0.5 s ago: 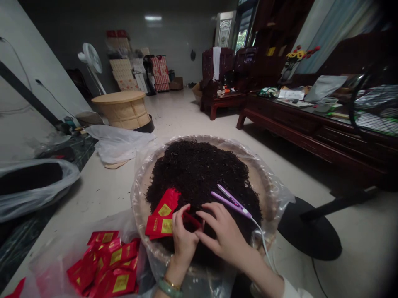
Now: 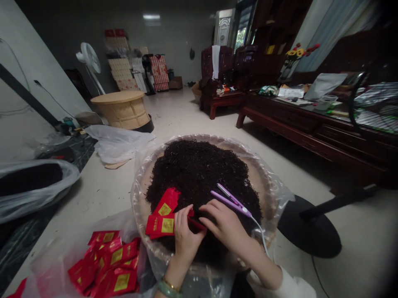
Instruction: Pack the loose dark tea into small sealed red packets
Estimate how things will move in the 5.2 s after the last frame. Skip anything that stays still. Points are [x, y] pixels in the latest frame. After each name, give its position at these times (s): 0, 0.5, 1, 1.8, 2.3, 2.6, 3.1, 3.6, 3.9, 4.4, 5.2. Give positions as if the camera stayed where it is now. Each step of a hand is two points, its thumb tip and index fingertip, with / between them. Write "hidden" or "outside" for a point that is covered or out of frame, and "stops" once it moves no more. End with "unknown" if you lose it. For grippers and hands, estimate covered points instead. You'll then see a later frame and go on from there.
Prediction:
red foil tea packet: [196, 223] [200, 225] [196, 223] [202, 233] [206, 240] [204, 235] [202, 236] [198, 237] [200, 232] [204, 246] [196, 239]
left hand: [199, 220]/[192, 206] [201, 227]/[198, 207] [203, 224]/[189, 205] [210, 242]/[206, 228] [213, 261]/[206, 236] [207, 250]/[201, 215] [198, 245]/[200, 218] [198, 239]/[194, 218] [205, 237]/[195, 215] [204, 227]/[204, 229] [206, 229]/[202, 224]
right hand: [201, 217]/[197, 214] [210, 216]/[204, 219] [206, 209]/[206, 192] [197, 209]/[198, 210] [216, 240]/[209, 244] [209, 234]/[205, 238] [210, 235]/[206, 234] [205, 222]/[199, 210] [201, 226]/[201, 230] [193, 219]/[206, 227] [224, 199]/[223, 190]

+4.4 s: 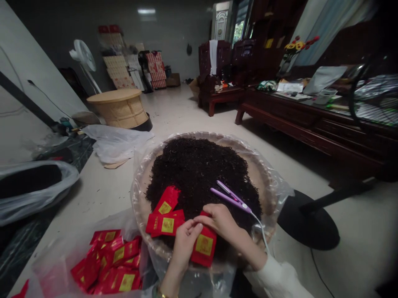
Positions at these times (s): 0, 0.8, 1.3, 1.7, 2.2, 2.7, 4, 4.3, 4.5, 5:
red foil tea packet: [204, 243] [197, 236] [197, 237] [202, 243] [202, 244] [202, 245] [199, 241] [200, 247] [200, 250] [136, 256]
purple heat-sealing iron: [234, 199] [228, 197] [226, 196] [203, 218] [203, 218] [205, 218] [223, 203] [233, 206] stops
left hand: [204, 225]/[204, 227] [205, 226]/[202, 222] [206, 227]/[203, 223] [210, 234]/[206, 227] [210, 234]/[206, 231] [209, 231]/[204, 227] [201, 220]/[200, 218] [198, 218]/[201, 218] [197, 219]/[206, 225] [158, 228]/[151, 219]
right hand: [193, 216]/[205, 224] [223, 196]/[223, 187] [219, 198]/[219, 188] [200, 225]/[201, 225] [199, 223]/[205, 229] [201, 223]/[202, 227] [213, 203]/[214, 192] [199, 219]/[203, 228] [199, 228]/[207, 240] [177, 230]/[171, 214]

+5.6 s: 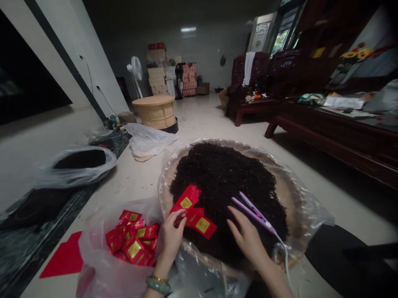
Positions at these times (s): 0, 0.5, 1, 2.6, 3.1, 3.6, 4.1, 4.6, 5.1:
red foil tea packet: [200, 223] [212, 236] [215, 240] [224, 230] [217, 227] [217, 226] [217, 225] [212, 222] [216, 221]
handful of dark tea leaves: hidden hidden hidden hidden hidden hidden [255, 186] [234, 207] [240, 206]
left hand: [183, 217]/[184, 211] [208, 224]/[207, 221] [209, 227]/[210, 219] [211, 234]/[222, 220] [214, 227]/[216, 214] [215, 227]/[215, 212] [213, 226]/[213, 211] [212, 225]/[210, 209] [216, 225]/[213, 208]
right hand: [228, 220]/[224, 207] [219, 223]/[212, 210] [220, 224]/[215, 224] [219, 228]/[213, 237] [246, 210]/[244, 201] [251, 190]/[260, 183] [248, 186]/[248, 183] [236, 193]/[230, 191] [252, 192]/[245, 193]

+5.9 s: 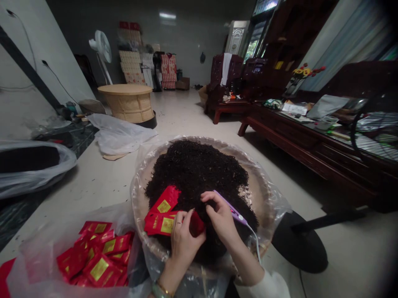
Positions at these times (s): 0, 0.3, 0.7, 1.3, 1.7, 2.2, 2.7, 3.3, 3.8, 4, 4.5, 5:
red foil tea packet: [197, 223] [197, 223] [197, 224] [197, 228] [197, 230] [203, 229] [202, 228] [202, 235] [201, 244] stops
left hand: [198, 226]/[194, 209] [198, 225]/[194, 207] [198, 224]/[193, 209] [203, 234]/[198, 215] [205, 238]/[200, 229] [203, 246]/[203, 234] [205, 246]/[205, 232] [210, 247]/[209, 237] [207, 233]/[208, 236] [201, 223]/[204, 233] [213, 243]/[207, 235] [216, 242]/[209, 234]
right hand: [206, 205]/[204, 202] [211, 197]/[210, 199] [210, 199]/[210, 202] [204, 223]/[198, 219] [200, 230]/[194, 224] [207, 218]/[212, 227] [209, 220]/[205, 217] [204, 237]/[206, 250] [207, 231]/[207, 236] [210, 218]/[208, 204] [198, 219]/[198, 217] [206, 204]/[206, 201]

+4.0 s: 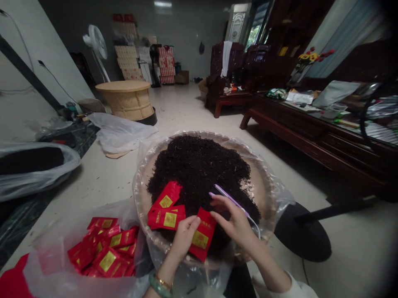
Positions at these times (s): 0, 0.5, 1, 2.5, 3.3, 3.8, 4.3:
red foil tea packet: [202, 235] [203, 237] [202, 238] [199, 239] [200, 241] [199, 243] [198, 239]
purple heat-sealing iron: [232, 203] [232, 203] [233, 203] [207, 217] [207, 215] [206, 215] [214, 206]
left hand: [202, 217]/[205, 226] [215, 236]/[209, 228] [217, 235]/[211, 227] [197, 211]/[200, 212] [211, 229]/[205, 224] [212, 229]/[204, 224] [209, 227]/[204, 222]
right hand: [212, 212]/[209, 198] [199, 213]/[200, 211] [207, 198]/[208, 195] [200, 220]/[193, 214] [203, 220]/[199, 216] [201, 220]/[199, 217] [209, 210]/[206, 200]

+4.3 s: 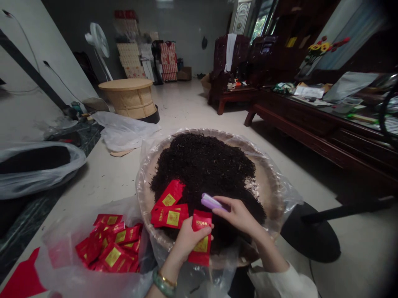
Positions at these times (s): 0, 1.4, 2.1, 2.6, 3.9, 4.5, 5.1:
red foil tea packet: [201, 238] [199, 232] [201, 239] [202, 240] hidden [138, 263] [138, 263]
red foil tea packet: [171, 217] [171, 217] [171, 217] [171, 217] [171, 217] [174, 217] [199, 222]
purple heat-sealing iron: [218, 205] [221, 203] [209, 214] [210, 214] [230, 216] stops
left hand: [212, 226]/[207, 221] [205, 222]/[203, 213] [208, 228]/[206, 222] [209, 229]/[207, 222] unknown
right hand: [212, 210]/[209, 199] [213, 206]/[214, 193] [206, 218]/[203, 213] [205, 218]/[203, 217] [185, 219]/[179, 221] [184, 221]/[179, 217] [203, 215]/[198, 197]

